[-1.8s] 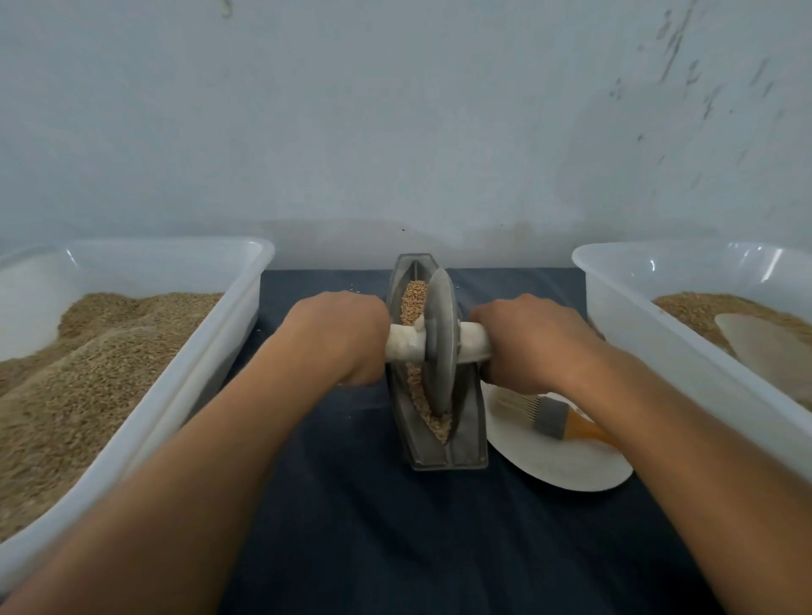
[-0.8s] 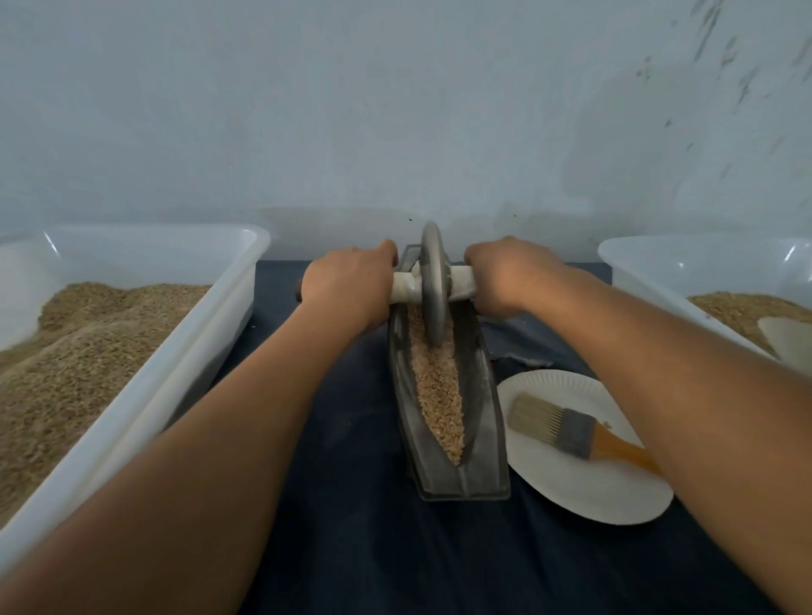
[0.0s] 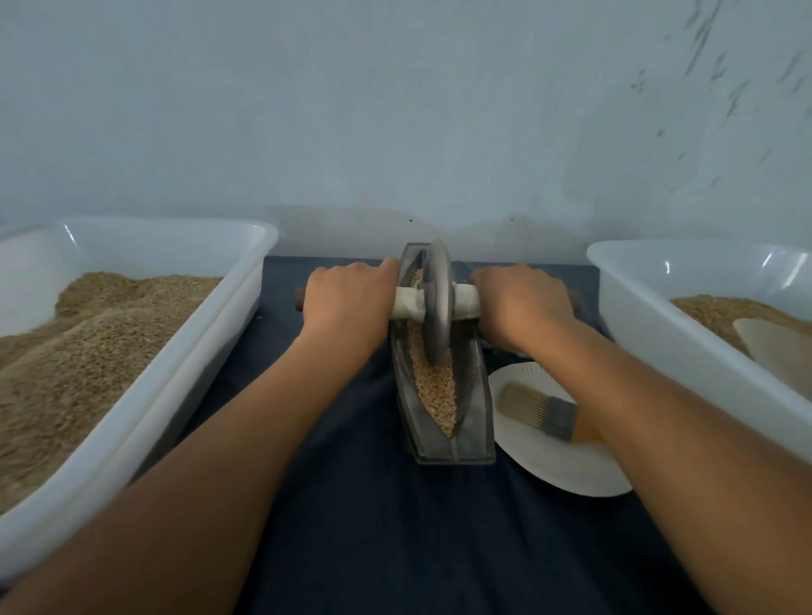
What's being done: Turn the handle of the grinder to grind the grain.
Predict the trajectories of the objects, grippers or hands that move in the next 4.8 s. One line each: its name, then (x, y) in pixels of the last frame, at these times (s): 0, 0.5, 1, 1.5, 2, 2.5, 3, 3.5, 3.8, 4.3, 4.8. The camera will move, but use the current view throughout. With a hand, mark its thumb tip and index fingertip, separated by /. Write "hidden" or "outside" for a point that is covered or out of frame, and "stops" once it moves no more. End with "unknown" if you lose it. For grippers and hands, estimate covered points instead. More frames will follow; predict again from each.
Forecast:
metal grinding wheel with white-wrapped handles: (438, 302) (449, 336) (437, 299) (430, 290) (444, 326) (439, 311) (436, 289) (438, 314) (441, 331) (432, 311) (442, 291)
left hand: (372, 303)/(380, 278) (369, 331)/(383, 314) (371, 298)/(381, 270) (370, 293)/(377, 272) (363, 324)/(374, 286) (367, 316)/(381, 260) (375, 286)/(387, 259) (371, 315)/(378, 293) (364, 329)/(378, 301) (359, 317)/(380, 284) (381, 274)/(392, 261)
right hand: (483, 315)/(477, 297) (493, 348)/(507, 332) (478, 319)/(475, 292) (472, 293)/(466, 277) (494, 335)/(493, 316) (484, 326)/(484, 299) (479, 315)/(480, 296) (487, 340)/(486, 304) (510, 345)/(493, 318) (485, 321)/(479, 295) (483, 318)/(481, 306)

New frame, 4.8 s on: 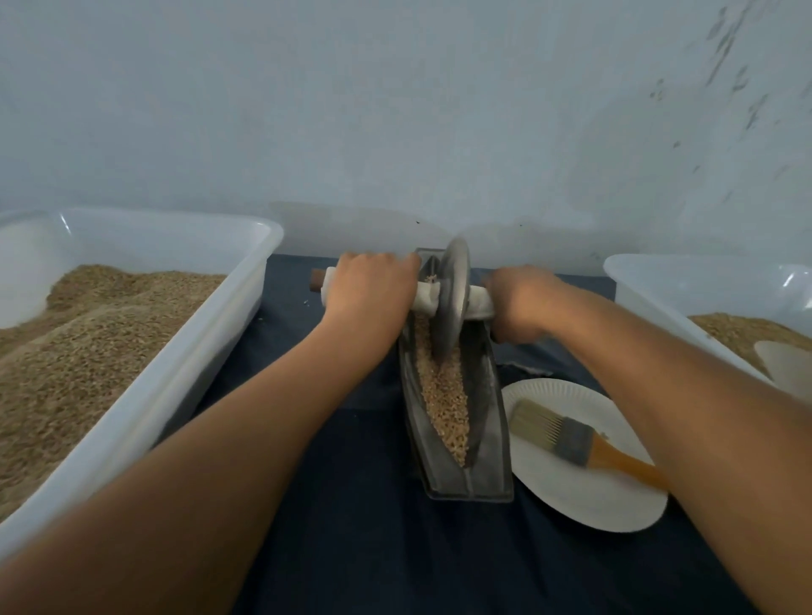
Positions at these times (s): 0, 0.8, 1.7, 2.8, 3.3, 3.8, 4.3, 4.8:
metal grinding wheel with white-wrapped handles: (452, 299) (462, 344) (448, 296) (447, 326) (445, 294) (448, 314) (458, 340) (447, 319)
left hand: (389, 280)/(402, 266) (379, 337)/(395, 306) (386, 289)/(400, 268) (381, 340)/(402, 292) (380, 291)/(396, 260) (383, 308)/(400, 280) (386, 334)/(405, 306) (386, 312)/(397, 290)
right hand: (493, 329)/(491, 316) (529, 362)/(528, 346) (487, 314)/(482, 286) (497, 342)/(512, 320) (478, 309)/(470, 276) (502, 322)/(505, 305) (518, 348)/(517, 341) (497, 323)/(495, 306)

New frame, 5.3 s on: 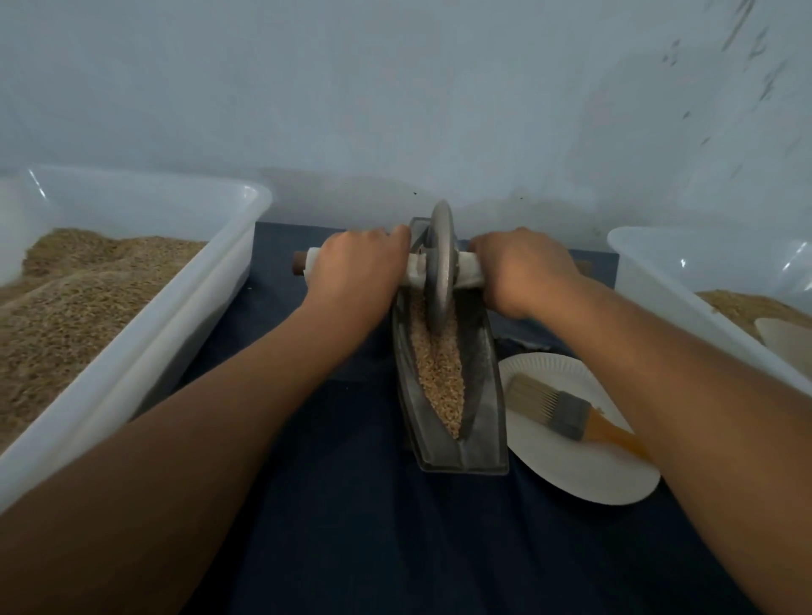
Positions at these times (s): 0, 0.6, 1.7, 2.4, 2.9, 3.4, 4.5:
metal grinding wheel with white-wrapped handles: (440, 268) (448, 305) (438, 266) (455, 308) (449, 307) (444, 301) (443, 301)
white paper plate: (577, 429) (577, 429) (577, 429) (577, 429) (577, 429) (577, 429) (590, 372)
brush with orange handle: (586, 421) (586, 421) (586, 421) (586, 421) (586, 421) (586, 421) (595, 375)
left hand: (374, 259)/(386, 243) (374, 305)/(392, 273) (374, 260)/(386, 239) (364, 301)/(387, 258) (372, 308)/(391, 268) (366, 311)/(382, 277) (372, 311)/(385, 279)
right hand: (484, 284)/(473, 261) (520, 304)/(509, 299) (481, 289)/(466, 233) (498, 323)/(489, 283) (518, 362)/(507, 255) (550, 379)/(519, 368) (590, 339)/(599, 320)

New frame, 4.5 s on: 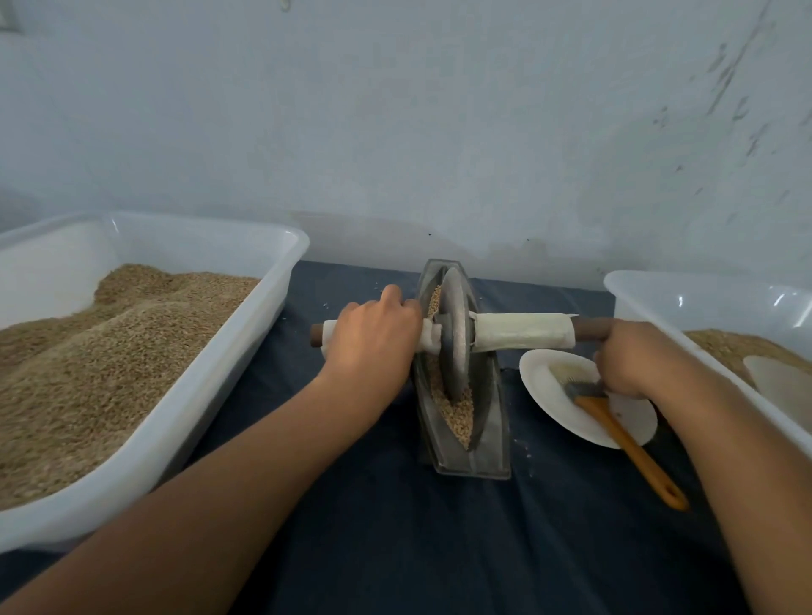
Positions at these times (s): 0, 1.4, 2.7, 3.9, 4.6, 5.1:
metal grinding wheel with white-wrapped handles: (455, 334) (463, 350) (452, 314) (455, 321) (452, 313) (451, 334)
left hand: (393, 341)/(406, 313) (388, 348)/(403, 313) (395, 315)/(402, 296) (393, 313)/(401, 290) (393, 317)/(401, 289) (394, 354)/(396, 317)
right hand: (590, 371)/(598, 354) (521, 393)/(536, 367) (500, 331)/(500, 310) (501, 339)/(497, 306) (499, 333)/(497, 306) (503, 359)/(495, 326)

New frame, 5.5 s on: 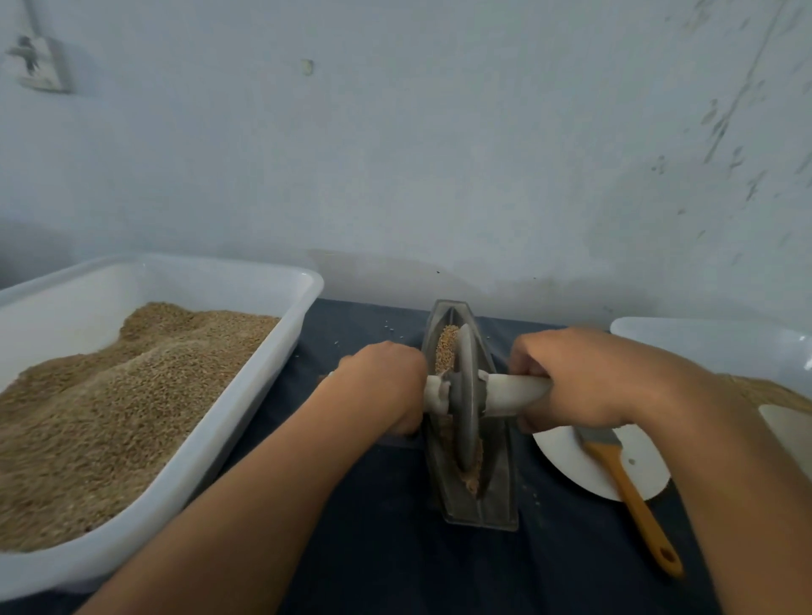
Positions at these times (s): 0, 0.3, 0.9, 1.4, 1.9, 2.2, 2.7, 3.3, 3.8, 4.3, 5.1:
metal grinding wheel with white-wrapped handles: (467, 394) (469, 393) (463, 356) (458, 347) (465, 366) (461, 371) (477, 394) (464, 362) (465, 358) (468, 376) (472, 380)
left hand: (404, 418)/(403, 384) (402, 413)/(403, 380) (403, 354)/(413, 340) (403, 344)/(409, 327) (402, 369)/(415, 336) (397, 378)/(407, 345) (405, 389)/(412, 371) (402, 353)/(411, 335) (406, 352)/(414, 325) (405, 372)/(414, 340) (405, 383)/(402, 347)
right hand: (518, 422)/(514, 386) (526, 438)/(517, 408) (512, 374)/(509, 349) (498, 367)/(486, 348) (508, 381)/(505, 358) (507, 381)/(505, 361) (523, 430)/(515, 401) (501, 387)/(502, 358) (503, 376)/(502, 354) (513, 390)/(511, 366) (515, 415)/(516, 393)

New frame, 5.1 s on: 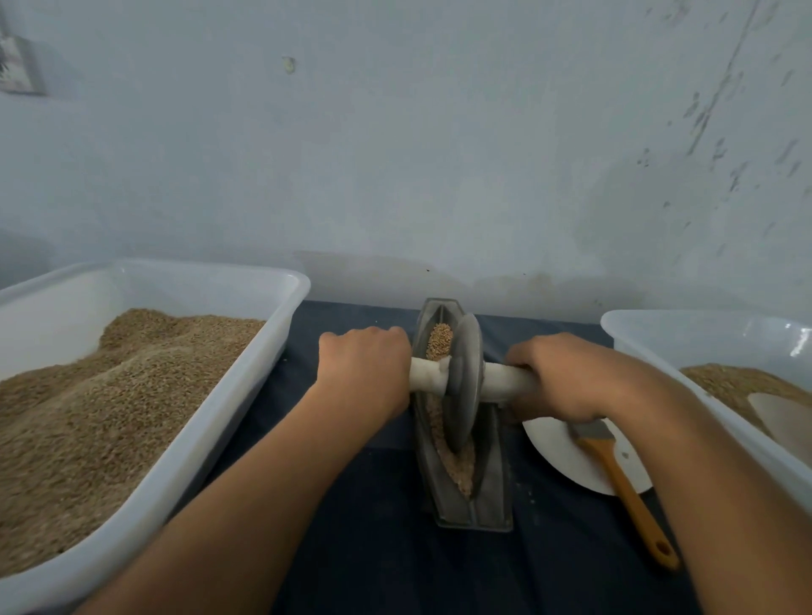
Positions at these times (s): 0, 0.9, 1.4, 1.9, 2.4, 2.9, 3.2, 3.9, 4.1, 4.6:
metal grinding wheel with white-wrapped handles: (463, 379) (458, 372) (461, 394) (457, 366) (452, 347) (459, 351) (458, 366) (463, 392) (463, 372) (458, 353)
left hand: (395, 385)/(391, 347) (387, 381)/(383, 353) (388, 417)/(383, 388) (386, 366)/(391, 346) (388, 347)/(394, 336) (395, 353)/(399, 330) (389, 375)/(394, 353) (394, 409)/(391, 373) (383, 377)/(383, 333) (387, 354)/(393, 329)
right hand: (507, 413)/(508, 391) (510, 393)/(506, 374) (526, 428)/(527, 408) (501, 383)/(506, 355) (500, 353)/(498, 334) (498, 362)/(498, 349) (505, 384)/(505, 357) (516, 427)/(507, 396) (508, 408)/(503, 379) (496, 367)/(495, 348)

